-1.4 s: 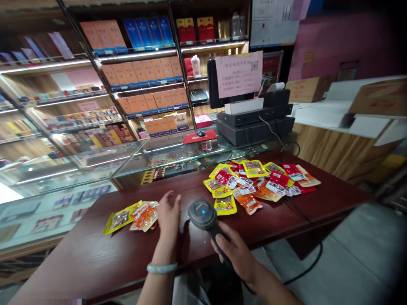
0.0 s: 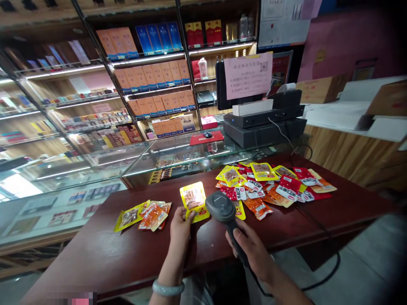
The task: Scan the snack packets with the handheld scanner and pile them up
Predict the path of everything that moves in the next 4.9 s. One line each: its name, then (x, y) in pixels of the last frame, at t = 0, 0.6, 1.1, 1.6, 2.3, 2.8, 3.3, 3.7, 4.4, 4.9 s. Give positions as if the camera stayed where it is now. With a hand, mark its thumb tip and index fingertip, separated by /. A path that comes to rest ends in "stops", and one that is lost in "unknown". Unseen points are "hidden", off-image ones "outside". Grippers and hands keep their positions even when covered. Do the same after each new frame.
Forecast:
handheld barcode scanner: (222, 209) (219, 212) (228, 208) (254, 198) (229, 208) (227, 208) (238, 204) (254, 199) (226, 213) (216, 221)
yellow snack packet: (195, 202) (193, 203) (148, 203) (149, 197) stops
yellow snack packet: (238, 209) (238, 209) (238, 209) (240, 210) (198, 199) (198, 201) (181, 196) (172, 194) stops
red and white snack packet: (231, 194) (231, 194) (231, 194) (231, 194) hidden hidden hidden (231, 200) (207, 191) (204, 194)
left hand: (197, 211)/(190, 210) (195, 211)/(189, 211) (174, 204)/(163, 199) (230, 210)/(221, 210) (195, 206)/(189, 207) (195, 208)/(189, 210) unknown
right hand: (233, 227)/(224, 228) (231, 231)/(224, 234) (240, 226)/(232, 227) (264, 216)/(256, 226) (243, 228)/(235, 234) (240, 228)/(235, 237) (250, 223)/(243, 229) (266, 218)/(256, 227) (241, 232)/(233, 235) (231, 240)/(221, 232)

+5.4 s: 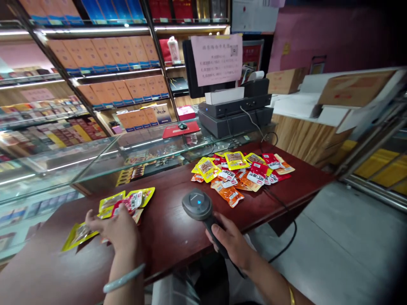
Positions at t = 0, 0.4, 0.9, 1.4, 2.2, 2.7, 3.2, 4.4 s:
handheld barcode scanner: (199, 208) (219, 194) (230, 188) (225, 191) (224, 193) (202, 198) (201, 200) (222, 192)
red and white snack packet: (149, 199) (127, 205) stops
yellow snack packet: (206, 169) (206, 169) (206, 169) (206, 169) (200, 170) (176, 184) hidden (107, 203)
yellow snack packet: hidden hidden hidden hidden hidden (199, 167) (199, 167) (199, 176)
right hand: (212, 225)/(203, 222) (231, 209)/(222, 212) (242, 203)/(232, 207) (236, 207)/(226, 204) (237, 211)/(225, 210) (214, 215)/(212, 224) (214, 218)/(209, 222) (234, 207)/(222, 206)

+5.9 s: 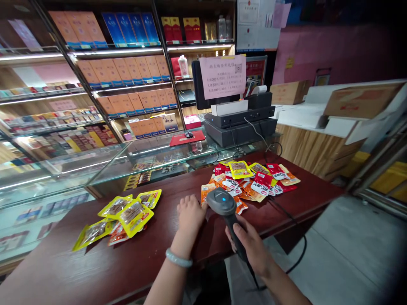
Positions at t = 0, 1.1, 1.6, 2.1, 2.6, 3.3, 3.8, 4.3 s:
handheld barcode scanner: (223, 205) (203, 214) (229, 204) (241, 201) (213, 216) (201, 222) (216, 214) (240, 203)
orange snack packet: (207, 193) (168, 204) (157, 231) stops
orange snack packet: (240, 206) (240, 206) (240, 206) (220, 203) (197, 199) (186, 203) (175, 205) (175, 205)
left hand: (203, 201)/(196, 200) (175, 209)/(172, 210) (222, 212)/(220, 209) (228, 199)/(224, 195) (194, 213)/(191, 207) (183, 217)/(179, 213) (196, 201)/(193, 197) unknown
right hand: (234, 223)/(225, 215) (215, 232)/(207, 227) (240, 220)/(230, 216) (254, 217)/(243, 212) (228, 233)/(217, 228) (216, 239)/(206, 233) (232, 231)/(218, 225) (257, 221)/(242, 215)

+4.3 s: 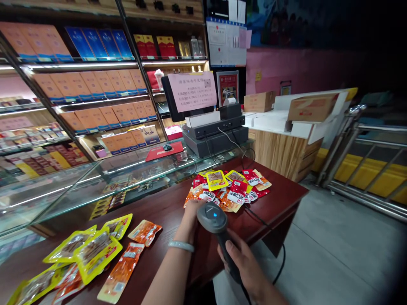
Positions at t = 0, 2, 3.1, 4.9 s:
handheld barcode scanner: (213, 220) (205, 227) (187, 234) (200, 227)
red and white snack packet: (208, 196) hidden (169, 228) (126, 229)
right hand: (227, 239)/(217, 232) (221, 246)/(208, 235) (199, 255)/(191, 250) (214, 247)/(208, 242)

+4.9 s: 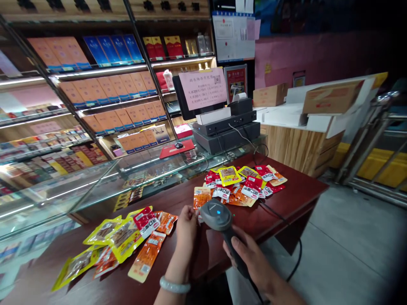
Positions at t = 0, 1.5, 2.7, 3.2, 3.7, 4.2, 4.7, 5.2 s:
handheld barcode scanner: (217, 218) (215, 218) (199, 229) (218, 215) (224, 212) (199, 228) (192, 237) (218, 227)
orange snack packet: (202, 198) (146, 231) (146, 231) (146, 231) (146, 231) hidden hidden hidden
orange snack packet: hidden (207, 191) hidden (135, 255) stops
red and white snack packet: (221, 193) (221, 193) (221, 193) (221, 193) (213, 196) (172, 226) (144, 234) (124, 239)
left hand: (199, 210)/(193, 215) (207, 197)/(200, 196) unknown
right hand: (233, 235)/(225, 232) (230, 234)/(218, 230) (214, 249)/(205, 243) (233, 232)/(221, 227) (240, 230)/(230, 223) (213, 246)/(204, 241) (205, 257)/(198, 249) (230, 244)/(223, 239)

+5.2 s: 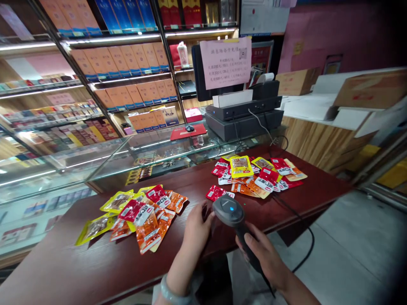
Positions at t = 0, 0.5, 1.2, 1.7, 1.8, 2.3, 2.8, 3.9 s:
handheld barcode scanner: (230, 213) (239, 209) (219, 216) (184, 236) (185, 236) (185, 236) (187, 236) (254, 199)
red and white snack packet: (219, 194) (221, 192) (180, 197) (155, 199) (155, 199) (153, 198) (140, 204) (172, 188)
left hand: (213, 214)/(209, 203) (218, 195)/(212, 191) (172, 197)/(168, 204) (151, 206)/(147, 212) (150, 206)/(147, 212) (149, 206)/(148, 213) (142, 209)/(139, 214) (240, 173)/(232, 175)
right hand: (243, 232)/(233, 225) (255, 228)/(244, 220) (235, 237)/(225, 228) (202, 258)/(191, 245) (202, 259)/(192, 248) (203, 259)/(192, 249) (204, 259)/(192, 247) (274, 218)/(254, 209)

